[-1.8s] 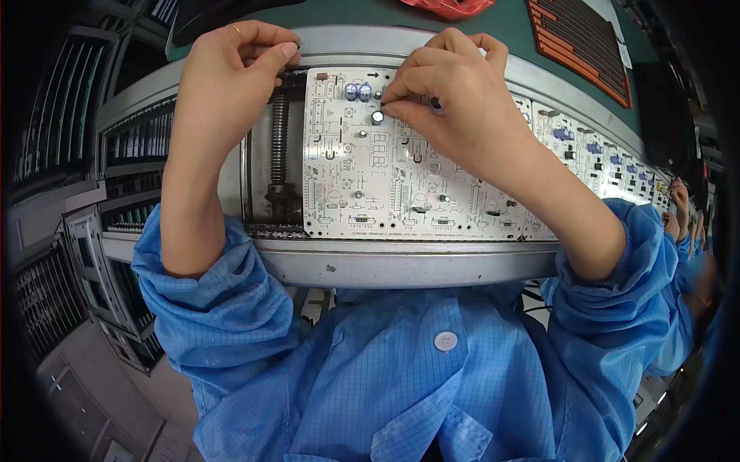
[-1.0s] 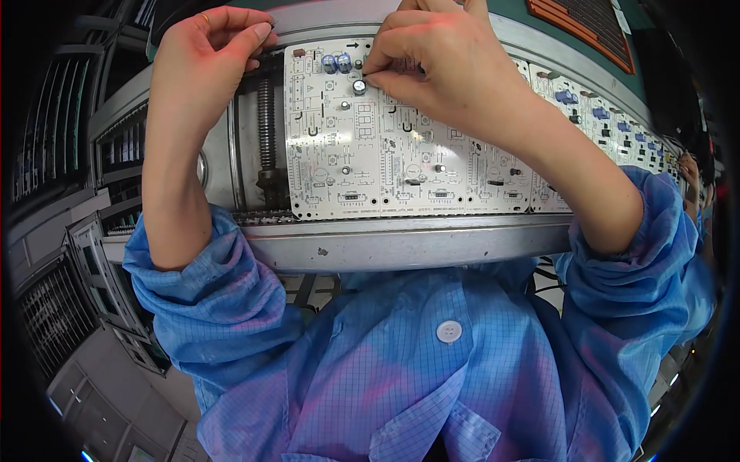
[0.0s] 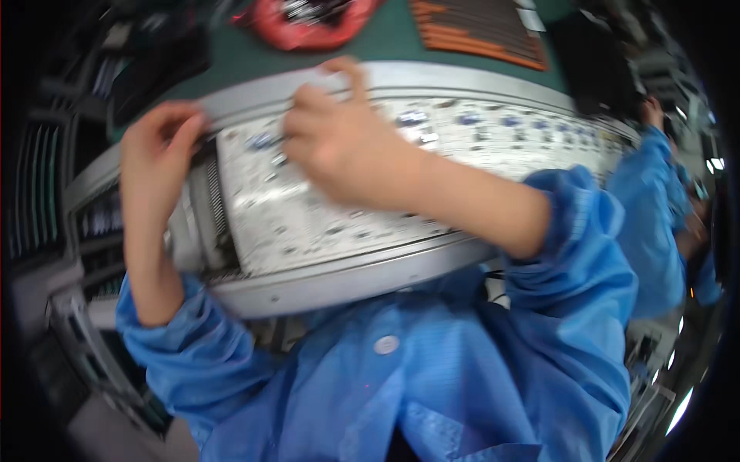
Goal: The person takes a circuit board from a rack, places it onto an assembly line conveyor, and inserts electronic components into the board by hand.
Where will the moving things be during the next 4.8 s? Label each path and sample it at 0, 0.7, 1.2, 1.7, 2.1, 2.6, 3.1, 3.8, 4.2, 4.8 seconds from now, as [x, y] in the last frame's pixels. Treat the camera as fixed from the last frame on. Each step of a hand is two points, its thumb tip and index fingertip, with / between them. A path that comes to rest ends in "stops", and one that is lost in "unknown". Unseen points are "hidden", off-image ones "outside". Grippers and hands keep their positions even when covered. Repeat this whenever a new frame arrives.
small black component: [213, 109] [203, 120] [206, 124] [229, 115] [231, 112] hidden hidden hidden hidden hidden
left hand: [197, 119]/[200, 113] [197, 124]/[199, 118] [199, 127]/[203, 113] [220, 120]/[226, 108] [221, 121]/[224, 116] [243, 238]/[247, 225] [252, 245]/[256, 230] [254, 251]/[259, 232] [263, 248]/[263, 230] [198, 146]/[220, 125]
right hand: [312, 159]/[314, 156] [537, 43]/[534, 35] [510, 49]/[507, 42] [512, 48]/[509, 41] [521, 35]/[514, 25] [478, 158]/[472, 137] [463, 167]/[458, 153] [455, 183]/[445, 170] [433, 286]/[423, 281] [400, 324]/[385, 316]

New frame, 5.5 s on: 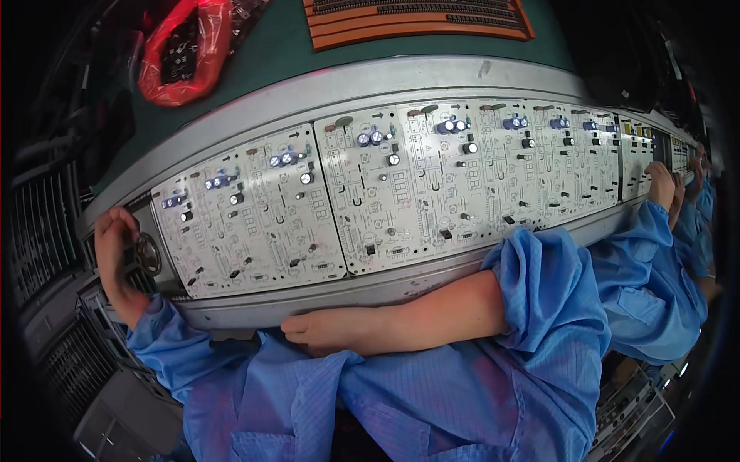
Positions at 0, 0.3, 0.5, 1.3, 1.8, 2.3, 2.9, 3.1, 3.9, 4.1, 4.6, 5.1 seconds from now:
left hand: [124, 227]/[132, 229] [136, 227]/[143, 230] [133, 229]/[145, 224] [145, 218]/[156, 216] [147, 222]/[155, 220] [158, 225]/[171, 221] [181, 202]/[188, 203] [168, 213]/[173, 208] [159, 215]/[167, 214] [164, 217]/[171, 215] [183, 211]/[191, 210] [189, 204]/[199, 198]
right hand: [324, 332]/[323, 323] [321, 335]/[320, 320] [309, 333]/[300, 319] [288, 333]/[287, 329] [296, 338]/[286, 332] [334, 337]/[324, 337] [358, 311]/[363, 300] [341, 336]/[334, 329] [313, 350]/[316, 340] [303, 349]/[306, 342] [293, 333]/[294, 327] [296, 336]/[292, 324]

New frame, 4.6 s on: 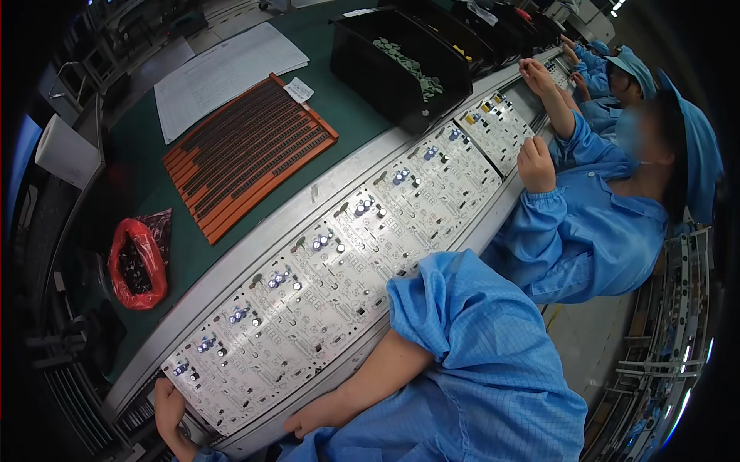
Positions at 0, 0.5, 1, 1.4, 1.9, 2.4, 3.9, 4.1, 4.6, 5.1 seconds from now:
left hand: [183, 383]/[188, 381] [184, 377]/[190, 371] [185, 379]/[188, 375] [187, 376]/[190, 371] [195, 381]/[197, 368] [205, 365]/[214, 361] [193, 366]/[201, 361] [150, 395]/[154, 384] unknown
right hand: [302, 440]/[303, 436] [304, 441]/[299, 435] [297, 436]/[297, 434] [301, 432]/[299, 427] [327, 436]/[317, 430] [335, 401]/[331, 400] [326, 369]/[317, 366] [330, 372]/[323, 368] [346, 374]/[335, 372] [327, 380]/[313, 380]

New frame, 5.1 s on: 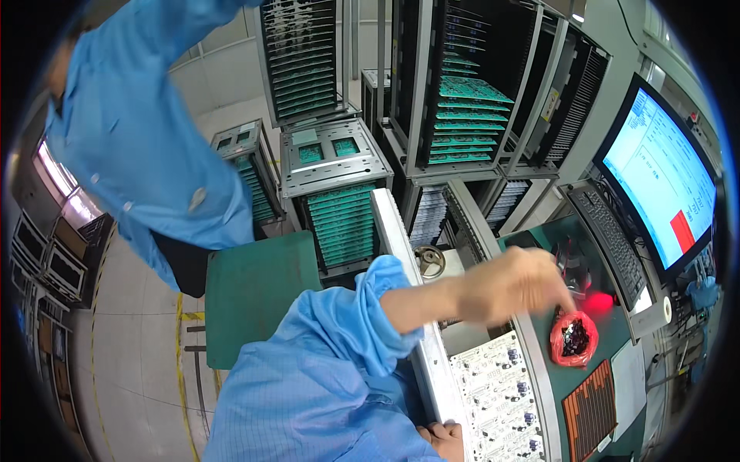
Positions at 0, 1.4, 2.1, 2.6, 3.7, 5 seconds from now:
white circuit board panel: [495, 393] [495, 393] [495, 393] [495, 393] [495, 393] [507, 407]
white circuit board panel: [472, 89] hidden hidden [484, 92] [505, 216] [441, 255]
left hand: [556, 285]/[552, 306] [441, 277]/[431, 270] [446, 290]/[439, 287] [454, 91]/[457, 78] [470, 132]/[461, 145] [451, 199]/[440, 196]
right hand: [426, 437]/[424, 423] [400, 422]/[404, 416] [406, 433]/[410, 427] [415, 433]/[417, 424] [416, 431]/[420, 428] [460, 362]/[466, 355]

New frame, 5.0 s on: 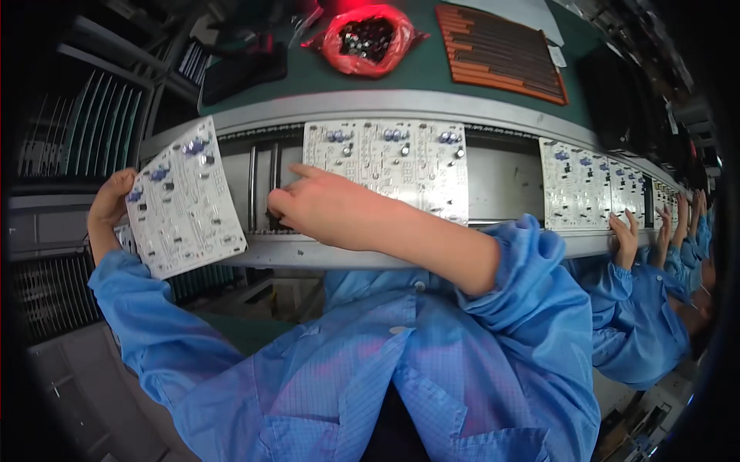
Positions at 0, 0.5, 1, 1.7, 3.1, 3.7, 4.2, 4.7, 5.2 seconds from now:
white circuit board panel: [387, 171] [423, 173] [400, 200] stops
white circuit board panel: [185, 199] [228, 220] [251, 194] [264, 184] [275, 190] stops
tiny black chip: hidden hidden hidden hidden hidden hidden [352, 167] [357, 146] [358, 148]
left hand: [133, 178]/[133, 187] [175, 166]/[175, 176] [211, 142]/[217, 155] [209, 137]/[225, 139] [260, 86]/[259, 88] [303, 42]/[306, 33] [289, 31]/[291, 29] [291, 38]/[293, 33] [264, 47]/[271, 45]
right hand: [292, 221]/[286, 209] [330, 207]/[330, 198] [318, 211]/[319, 207] [327, 215]/[327, 208] [294, 298]/[285, 286] [294, 296]/[285, 285] [359, 178]/[357, 167] [365, 152]/[365, 141] [367, 156]/[364, 146]

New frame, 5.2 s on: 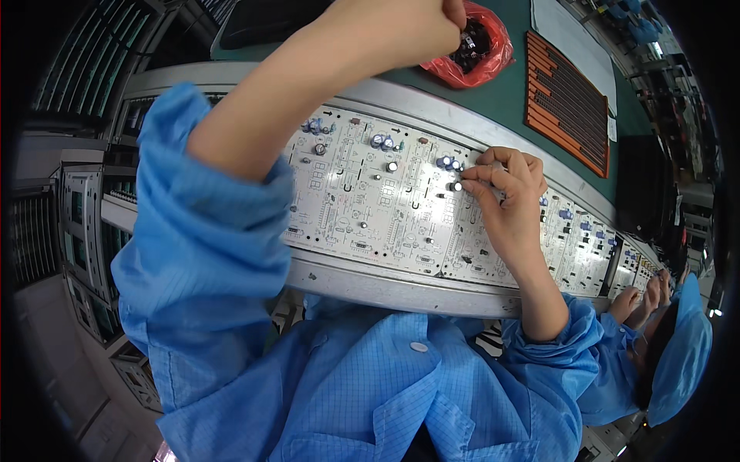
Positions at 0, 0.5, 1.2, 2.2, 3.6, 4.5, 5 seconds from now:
small black component: hidden [405, 81] [407, 94] [416, 110] [416, 147] [427, 154] [419, 203]
left hand: [449, 26]/[448, 25] [397, 86]/[398, 76] [401, 98]/[402, 92] [402, 111]/[407, 104] [413, 145]/[415, 142] [422, 152]/[425, 151] [416, 205]/[415, 197]
right hand: [468, 189]/[471, 179] [468, 191]/[473, 180] [471, 190]/[475, 180] [472, 193]/[475, 183] [568, 141]/[569, 132] [575, 130]/[573, 122] [566, 182]/[563, 167]

